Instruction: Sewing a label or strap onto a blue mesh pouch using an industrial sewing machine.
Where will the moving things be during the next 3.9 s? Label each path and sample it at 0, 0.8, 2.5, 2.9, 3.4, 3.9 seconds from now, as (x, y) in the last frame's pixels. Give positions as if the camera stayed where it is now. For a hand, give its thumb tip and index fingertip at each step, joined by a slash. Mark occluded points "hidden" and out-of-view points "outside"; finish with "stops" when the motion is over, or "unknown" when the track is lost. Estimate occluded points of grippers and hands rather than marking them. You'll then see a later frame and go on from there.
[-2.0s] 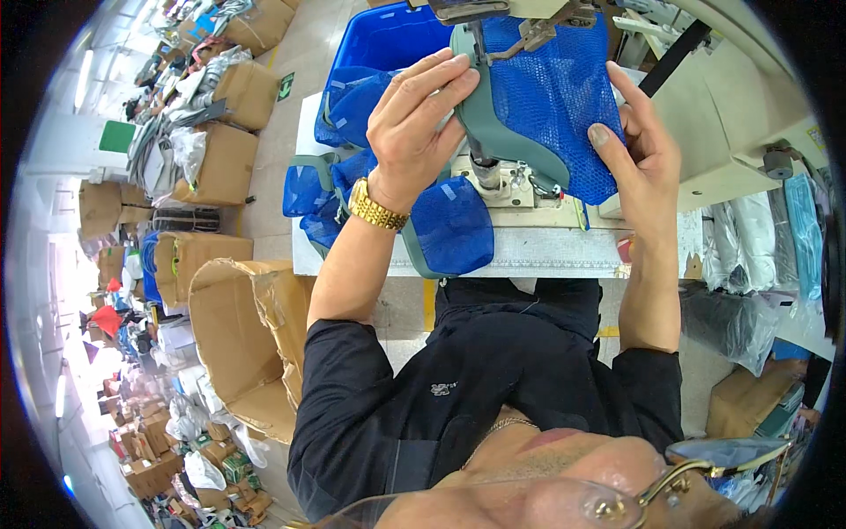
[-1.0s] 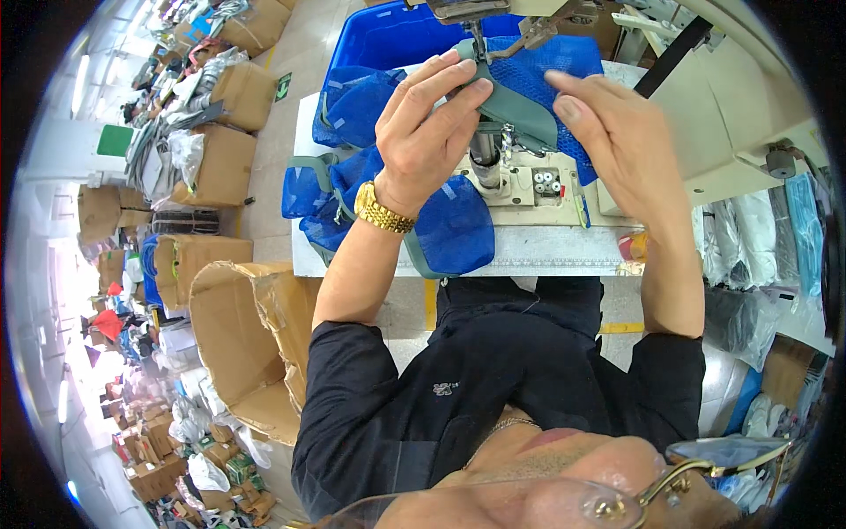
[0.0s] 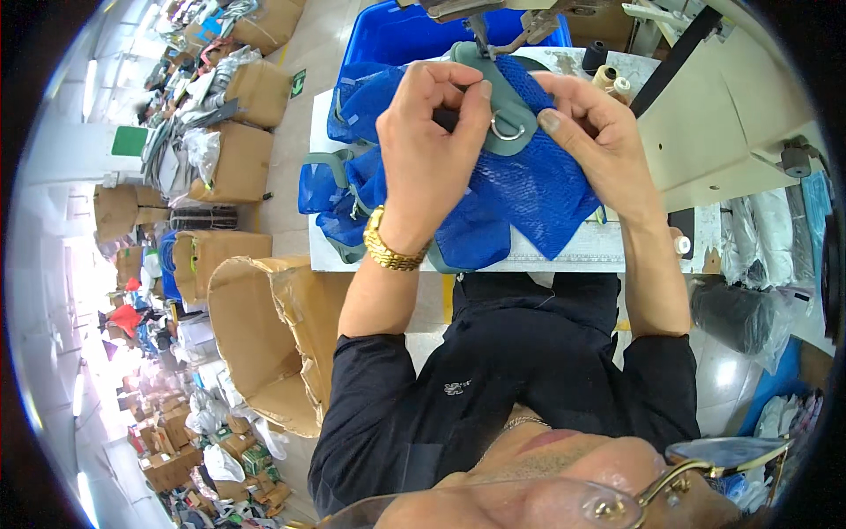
blue mesh pouch with gray-green trim: (526, 152) (486, 157) (479, 136) (489, 125) (508, 111) (505, 108)
left hand: (484, 90)/(469, 81) (484, 112)/(456, 60) (469, 72)/(453, 37) (470, 70)/(446, 41) (464, 67)/(457, 52) (474, 70)/(459, 55)
right hand: (540, 121)/(528, 80) (506, 123)/(513, 62) (488, 100)/(489, 56) (512, 98)/(497, 52) (524, 66)/(504, 49) (515, 77)/(503, 56)

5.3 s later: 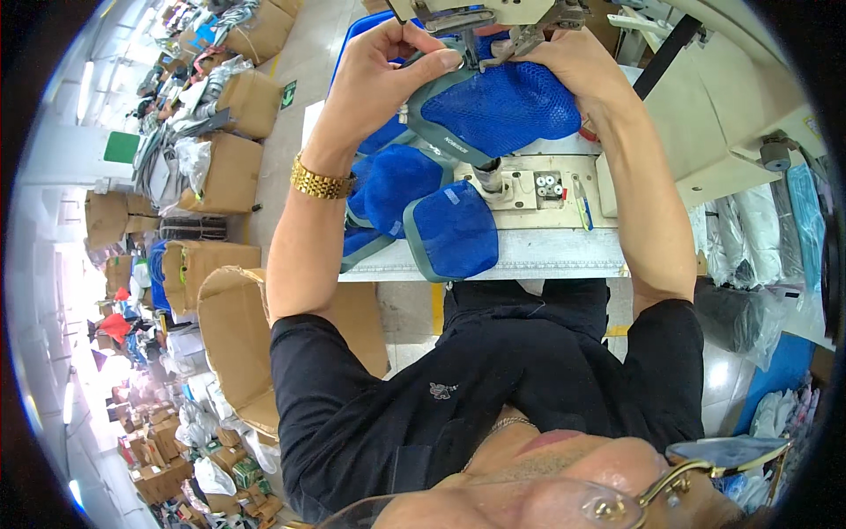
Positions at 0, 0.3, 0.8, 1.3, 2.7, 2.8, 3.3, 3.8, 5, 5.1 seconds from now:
blue mesh pouch with gray-green trim: (496, 108) (504, 99) (489, 99) (501, 98) (501, 83) (503, 78) (534, 88) (541, 98) (548, 127) (549, 128)
left hand: (456, 63)/(443, 58) (461, 62)/(438, 67) (459, 78)/(432, 85) (454, 123)/(474, 112) (466, 114)/(476, 96) (469, 115)/(476, 97) (463, 107)/(473, 85) (462, 110)/(471, 86) (455, 102)/(470, 83) (453, 103)/(468, 85)
right hand: (504, 53)/(498, 38) (508, 35)/(506, 26) (506, 166)/(456, 194) (538, 163)/(519, 152) (544, 130)/(514, 121) (552, 126)/(521, 116) (570, 128)/(544, 112) (570, 164)/(541, 138) (574, 202)/(582, 170) (573, 206)/(583, 173)

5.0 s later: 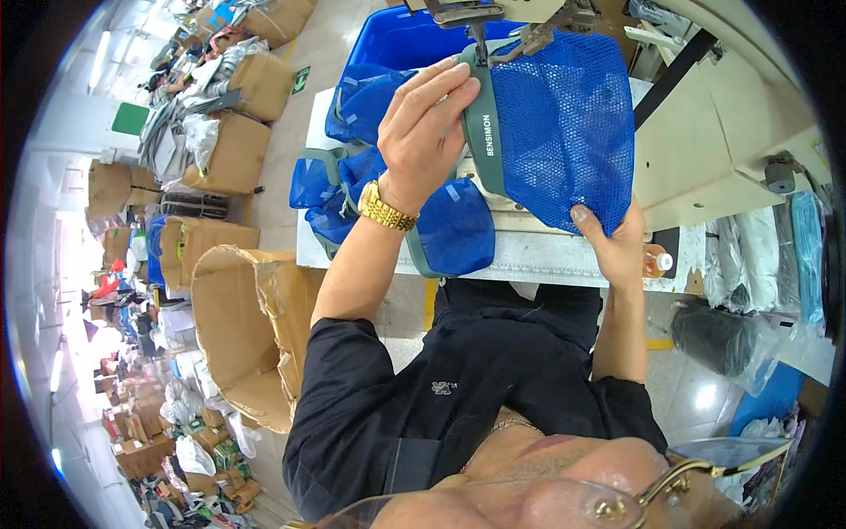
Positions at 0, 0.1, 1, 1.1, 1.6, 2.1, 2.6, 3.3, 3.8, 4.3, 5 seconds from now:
blue mesh pouch with gray-green trim: (553, 130) (553, 131) (557, 134) (557, 132) (560, 122) (553, 112) (552, 105) (545, 105) (528, 137) (505, 149) (464, 147)
left hand: (461, 98)/(476, 80) (459, 98)/(474, 81) (463, 102)/(476, 84) (464, 102)/(477, 84) (466, 103)/(480, 80) (467, 100)/(476, 78) (475, 104)/(479, 80) (484, 105)/(493, 93) (473, 112)/(473, 91) (479, 112)/(459, 77) (469, 95)/(453, 67)
right hand: (573, 207)/(584, 176) (572, 211)/(584, 179) (576, 210)/(596, 170) (577, 206)/(595, 169) (586, 181)/(601, 145) (580, 159)/(592, 118) (579, 133)/(583, 105) (582, 110)/(604, 62) (545, 133)/(544, 111) (531, 146)/(531, 89) (496, 141)/(518, 77)

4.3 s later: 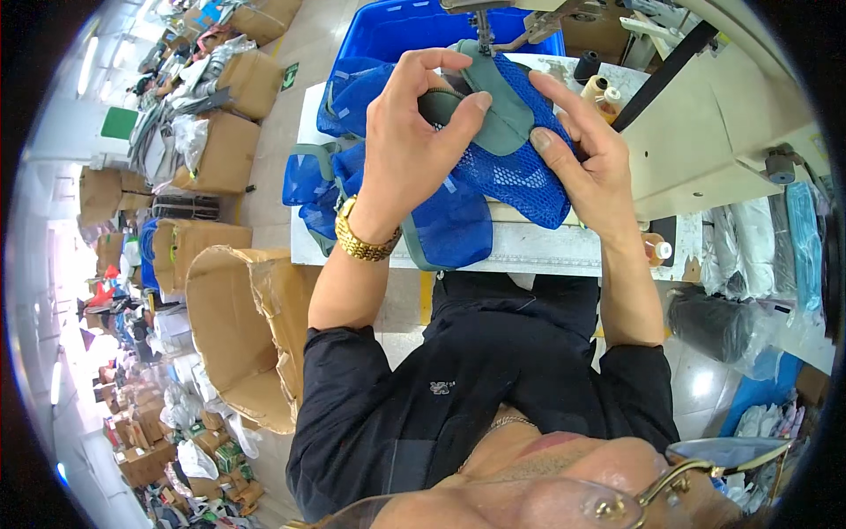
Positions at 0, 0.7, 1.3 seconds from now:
blue mesh pouch with gray-green trim: (505, 139) (464, 137) (455, 126)
left hand: (478, 101)/(458, 66) (468, 84)/(451, 56) (460, 81)/(469, 26)
right hand: (531, 135)/(531, 79) (496, 131)/(518, 66) (478, 114)/(506, 49)

